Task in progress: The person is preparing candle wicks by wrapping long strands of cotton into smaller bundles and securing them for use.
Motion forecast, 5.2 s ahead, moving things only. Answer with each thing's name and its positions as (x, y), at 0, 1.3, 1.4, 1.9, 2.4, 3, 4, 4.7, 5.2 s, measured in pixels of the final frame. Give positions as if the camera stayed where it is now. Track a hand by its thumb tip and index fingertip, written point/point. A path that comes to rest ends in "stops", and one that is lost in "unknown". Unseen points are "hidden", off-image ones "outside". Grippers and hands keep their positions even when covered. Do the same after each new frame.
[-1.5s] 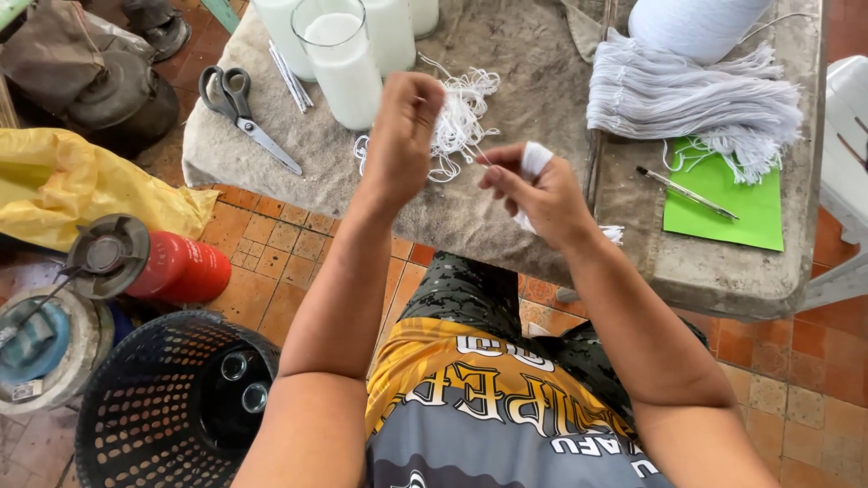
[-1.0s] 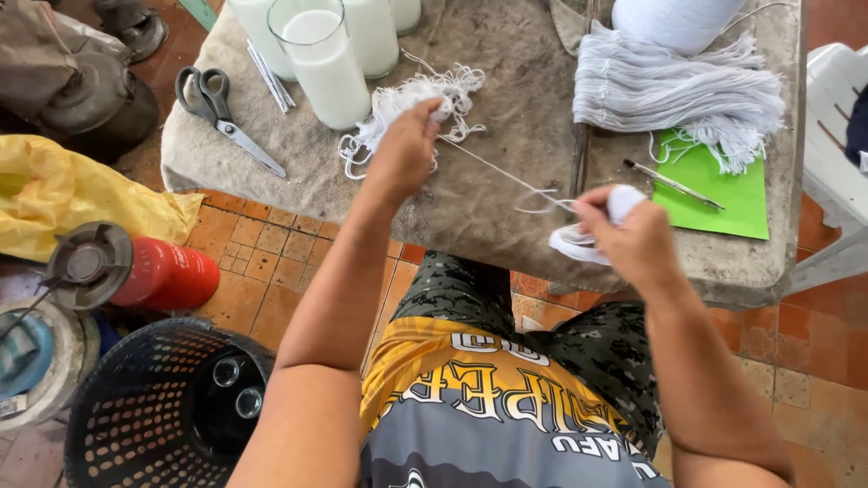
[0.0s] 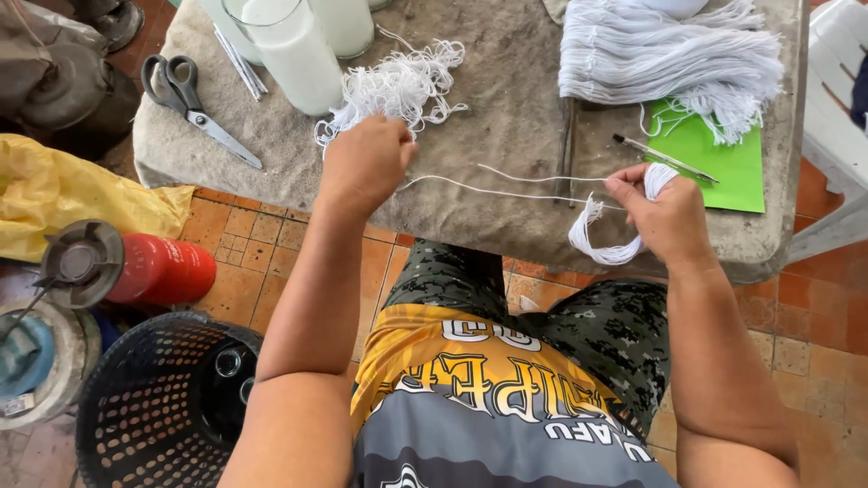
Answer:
small bundle of white cotton wicks: (624, 244) (649, 238) (650, 235) (694, 195) (628, 184) (597, 177) (574, 195) (750, 193) (755, 163)
single white cotton strand: (522, 194) (539, 189) (546, 185) (563, 167) (562, 170) (549, 149) (554, 168) hidden hidden
left hand: (418, 149)/(410, 153) (442, 191)/(431, 191) (442, 191)/(430, 189) (466, 165)/(460, 148) (560, 176)/(558, 163) (542, 151)/(540, 140) (548, 159)/(544, 146) (391, 126)/(384, 124) (426, 124)/(415, 122)
right hand: (611, 186)/(610, 185) (661, 169)/(670, 177) (676, 170)/(688, 183) (661, 149)/(671, 161) (570, 163)/(573, 164) (556, 164)/(556, 163) (593, 168)/(579, 195) (838, 164)/(801, 190) (726, 132)/(779, 91)

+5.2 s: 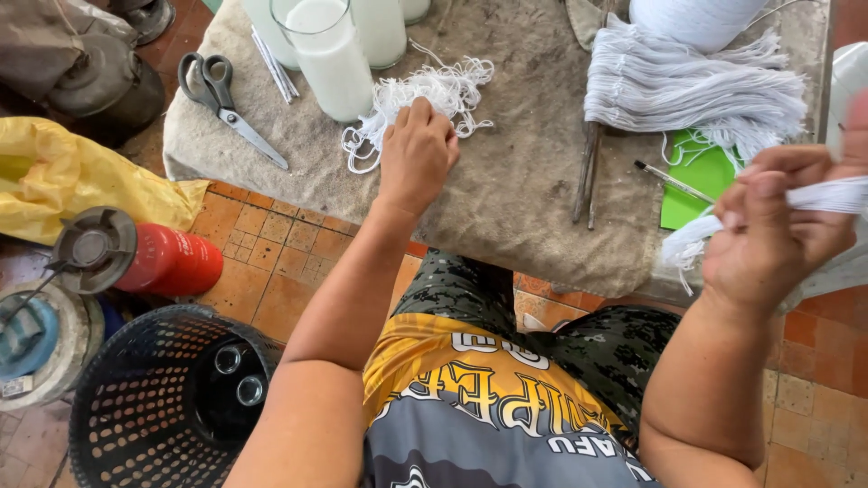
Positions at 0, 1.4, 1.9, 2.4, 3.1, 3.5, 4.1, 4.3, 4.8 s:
small bundle of white cotton wicks: (787, 201) (555, 158) (700, 227) (665, 241) (632, 234) (656, 292) (654, 303) (657, 303) (712, 230)
single white cotton strand: hidden (501, 151) (589, 144) (572, 163) (587, 192) (563, 228) (580, 214) (599, 208) (582, 196)
left hand: (454, 139)/(443, 136) (479, 157)/(487, 153) (359, 107)/(355, 99) (407, 147)/(392, 149) (559, 211)/(555, 203) (478, 212)/(479, 210) (503, 167)/(496, 162) (502, 168)/(489, 165) (494, 163)/(496, 135)
right hand: (760, 169)/(813, 133) (524, 152)/(524, 153) (771, 174)/(766, 172) (707, 181)/(695, 181) (664, 182)/(652, 179) (697, 243)/(694, 248) (685, 255)/(684, 256) (728, 259)/(727, 255) (673, 190)/(683, 200)

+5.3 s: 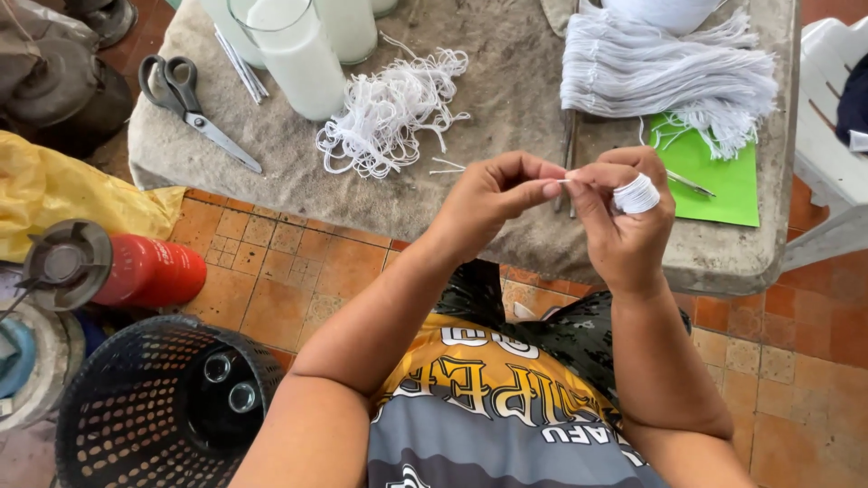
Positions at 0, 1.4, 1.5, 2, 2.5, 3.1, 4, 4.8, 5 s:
small bundle of white cotton wicks: (633, 197) (606, 198) (607, 192) (566, 219) (736, 217) (631, 156) (613, 253) (648, 270) (647, 273)
single white cotton strand: (563, 180) (547, 174) (549, 171) (547, 195) hidden hidden hidden hidden hidden
single white cotton strand: hidden hidden hidden hidden hidden (457, 118) (534, 177) (566, 187) (561, 186)
left hand: (563, 187)/(561, 173) (541, 178)/(538, 173) (541, 180)/(538, 173) (558, 187)/(560, 178) (393, 118)/(386, 112) (480, 118)/(476, 110) (479, 126)/(468, 132) (500, 152)/(491, 153) (461, 143)/(452, 149)
right hand: (573, 171)/(575, 172) (554, 175)/(559, 174) (563, 169)/(563, 176) (624, 187)/(618, 205) (770, 213)/(791, 215) (586, 150)/(586, 117) (611, 206)/(612, 209) (673, 217)/(678, 225) (665, 222)/(670, 232)

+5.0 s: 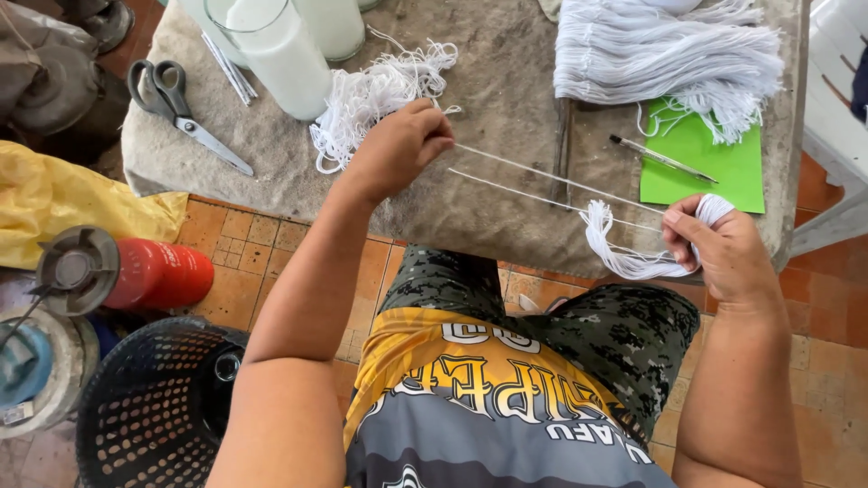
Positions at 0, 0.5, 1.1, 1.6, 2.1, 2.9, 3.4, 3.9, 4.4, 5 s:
small bundle of white cotton wicks: (651, 267) (647, 267) (652, 184) (606, 186) (562, 189) (604, 179) (568, 212) (741, 205) (648, 154) (547, 134)
single white cotton strand: (559, 180) (546, 196) (534, 184) (544, 168) (532, 153) (537, 163) (540, 196) hidden hidden hidden
single white cotton strand: hidden hidden hidden hidden hidden hidden hidden hidden (458, 133) (488, 138)
left hand: (454, 140)/(445, 147) (455, 171)/(445, 170) (476, 152)/(474, 136) (542, 173)/(541, 163) (523, 161)/(522, 148) (534, 172)/(532, 164) (544, 199)/(543, 188) (411, 137)/(405, 134) (454, 130)/(449, 132) (480, 144)/(489, 126)
right hand: (668, 214)/(674, 225) (674, 212)/(674, 222) (610, 160)/(614, 161) (555, 159)/(552, 158) (535, 172)/(532, 173) (557, 164)/(554, 171) (523, 248)/(532, 250) (859, 175)/(818, 159) (602, 143)/(606, 105) (526, 123)/(527, 121)

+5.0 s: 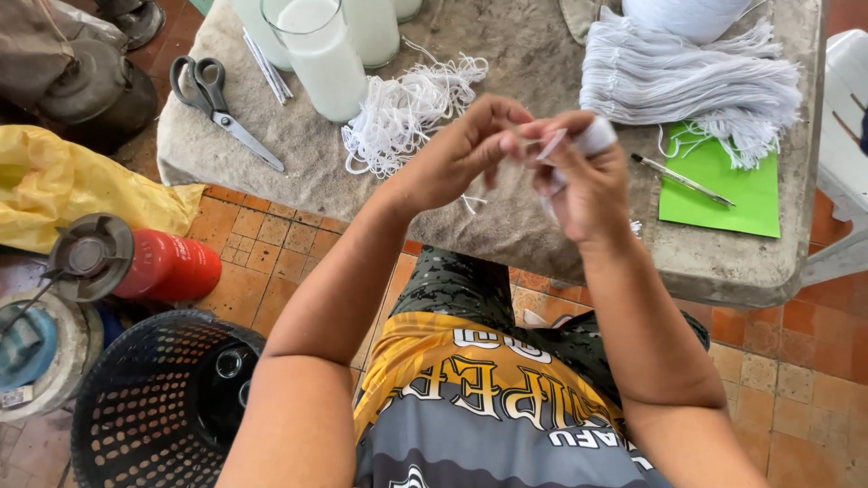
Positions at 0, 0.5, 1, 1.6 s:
small bundle of white cotton wicks: (580, 146) (760, 223) (629, 185) (619, 181)
single white cotton strand: (522, 146) (597, 172) (526, 172) (543, 175)
left hand: (516, 152)/(524, 135) (389, 157)/(381, 154) (502, 164)/(517, 150) (540, 174)/(540, 163)
right hand: (560, 135)/(562, 133) outside/(865, 190) (551, 186)/(557, 183) (544, 184)/(550, 183)

